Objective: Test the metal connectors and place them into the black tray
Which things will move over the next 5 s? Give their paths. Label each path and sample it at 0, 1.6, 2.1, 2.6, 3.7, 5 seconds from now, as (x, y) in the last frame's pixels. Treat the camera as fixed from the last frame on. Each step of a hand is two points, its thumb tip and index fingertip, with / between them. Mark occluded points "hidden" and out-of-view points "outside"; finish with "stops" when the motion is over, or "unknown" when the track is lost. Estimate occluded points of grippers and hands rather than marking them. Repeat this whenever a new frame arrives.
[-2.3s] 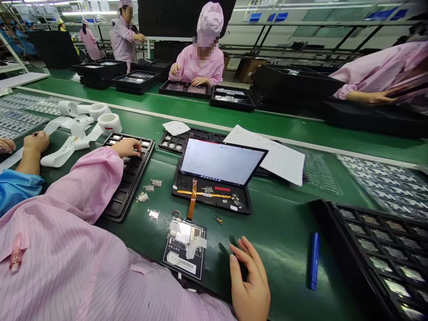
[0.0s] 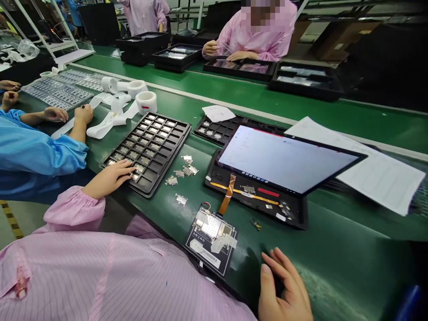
right hand: (266, 265)/(262, 256) (259, 276)/(259, 262) (259, 277)/(258, 263) (268, 272)/(262, 259) (264, 266)/(260, 256) (265, 267)/(260, 257)

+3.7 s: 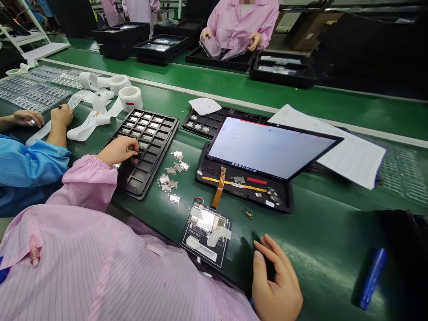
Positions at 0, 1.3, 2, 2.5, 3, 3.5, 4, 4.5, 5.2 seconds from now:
small green and gold test plug: (247, 213) (247, 213) (247, 213) (247, 213) (247, 213) (250, 229) (247, 258) (247, 264) (238, 258)
silver metal connector: (175, 198) (175, 198) (175, 198) (175, 198) (175, 198) (173, 212) (225, 249) (233, 257) (235, 258)
left hand: (138, 153)/(137, 151) (138, 160)/(135, 159) (148, 152)/(149, 148) (187, 202)/(186, 178) (168, 206)/(171, 199) (173, 211)/(169, 208) (227, 248)/(231, 248) (230, 253)/(228, 244) (236, 258)/(227, 248)
right hand: (258, 254)/(253, 244) (259, 255)/(253, 245) (259, 255)/(254, 245) (259, 258)/(252, 246) (266, 232)/(262, 228) (251, 230)/(254, 233) (247, 254)/(248, 245) (247, 261)/(250, 247) (239, 257)/(239, 246)

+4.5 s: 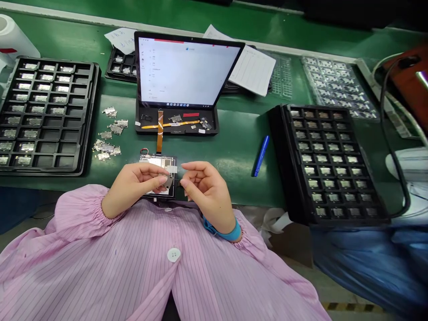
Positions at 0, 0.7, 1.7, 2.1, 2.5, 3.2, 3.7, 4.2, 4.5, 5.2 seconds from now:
small green and gold test plug: (181, 181) (177, 180) (185, 162) (185, 162) (184, 162) (184, 162) hidden hidden hidden hidden
silver metal connector: (167, 181) (172, 180) (180, 160) (180, 160) (179, 161) (180, 160) (181, 162) (185, 160) (184, 160) (181, 160)
left hand: (169, 179)/(169, 173) (175, 181)/(171, 177) (166, 173)/(171, 164) (167, 172)/(173, 165) (166, 173)/(173, 164) (166, 173)/(174, 164) (172, 170)/(177, 162) (181, 165)/(186, 161) (181, 166)/(186, 156) (172, 172)/(176, 162)
right hand: (181, 178)/(183, 167) (177, 179)/(178, 171) (185, 158)/(185, 158) (184, 159)/(184, 159) (183, 159)/(184, 159) (183, 159)/(184, 160) (187, 157)/(183, 158) stops

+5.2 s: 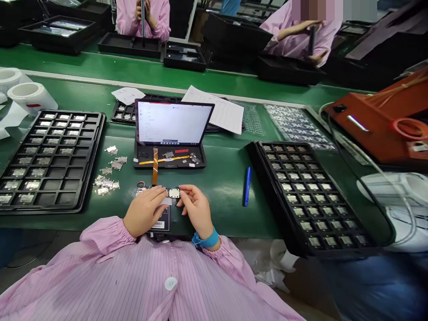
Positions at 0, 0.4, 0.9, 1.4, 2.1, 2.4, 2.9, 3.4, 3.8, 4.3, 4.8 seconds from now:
small green and gold test plug: hidden hidden hidden hidden hidden hidden hidden hidden (189, 199) (188, 190) (186, 195)
silver metal connector: (174, 193) (174, 193) (174, 193) (174, 194) (173, 194) (173, 193) (179, 201) (182, 208) (181, 195) (191, 187) (202, 178)
silver metal connector: hidden hidden hidden hidden hidden hidden hidden hidden hidden (111, 184) (124, 190)
left hand: (166, 204)/(170, 194) (166, 203)/(170, 194) (166, 204)/(170, 195) (166, 204)/(170, 194) (163, 203)/(168, 196) (163, 204)/(166, 196) (177, 203)/(180, 203) (181, 209)/(182, 211) (175, 199)/(183, 193) (106, 185)/(110, 176) (123, 192)/(119, 193)
right hand: (181, 191)/(179, 188) (181, 190)/(179, 189) (181, 192)/(178, 190) (180, 192)/(178, 190) (175, 201)/(170, 197) (176, 199)/(169, 193) (180, 203)/(180, 203) (187, 207)/(188, 213) (194, 196)/(193, 202) (192, 186)/(193, 193) (188, 195)/(190, 193)

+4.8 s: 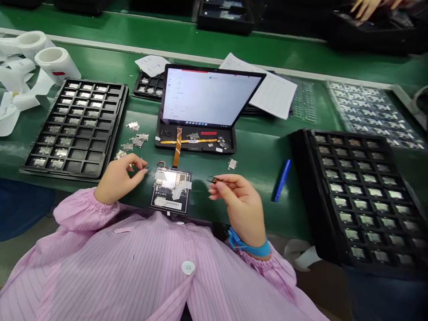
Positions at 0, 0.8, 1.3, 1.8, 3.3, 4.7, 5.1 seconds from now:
small green and gold test plug: (213, 181) (195, 201) (191, 202) hidden hidden hidden hidden
silver metal connector: (145, 168) (182, 195) (184, 200) (193, 182) (199, 179) stops
left hand: (144, 170)/(140, 171) (175, 196)/(184, 189) (177, 198)/(186, 195) (180, 187)/(189, 175) (196, 182)/(197, 179) (187, 227)/(179, 221) (183, 189)/(190, 186)
right hand: (216, 181)/(217, 180) (193, 196)/(199, 204) (191, 199)/(195, 206) (197, 183)/(198, 181) (203, 178)/(202, 171) (202, 178)/(201, 175) (206, 175)/(205, 173)

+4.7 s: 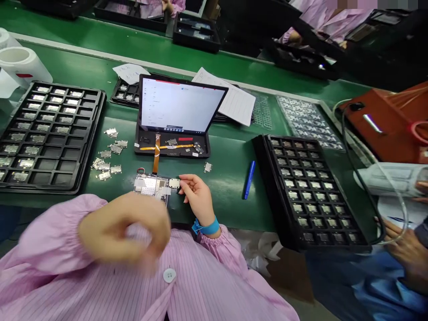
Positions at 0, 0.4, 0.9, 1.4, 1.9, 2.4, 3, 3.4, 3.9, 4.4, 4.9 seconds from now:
small green and gold test plug: hidden hidden hidden hidden hidden hidden (181, 193) (192, 182) (180, 195) (169, 202) (170, 203)
silver metal connector: (174, 183) (175, 183) (174, 183) (174, 182) (172, 184) (175, 195) (202, 184) (220, 177) stops
silver metal connector: (116, 169) (116, 169) (116, 169) (116, 169) (116, 169) (116, 169) (116, 169) (116, 169) (114, 184) (132, 190) (162, 203)
left hand: (161, 232)/(156, 227) (163, 193)/(169, 190) (161, 189)/(167, 187) (160, 188)/(166, 187) (161, 189)/(166, 186) (171, 195)/(177, 199) (165, 184)/(171, 173) (106, 178)/(102, 175) (114, 186)/(112, 180) (134, 191)/(130, 187) (150, 202)/(165, 204)
right hand: (180, 182)/(179, 179) (183, 179)/(183, 177) (179, 185)/(176, 183) (177, 191)/(169, 185) (177, 188)/(176, 183) (176, 198)/(177, 203) (189, 190)/(188, 196) (196, 182)/(195, 185) (182, 195)/(182, 196) (171, 198)/(172, 201) (171, 201)/(176, 207)

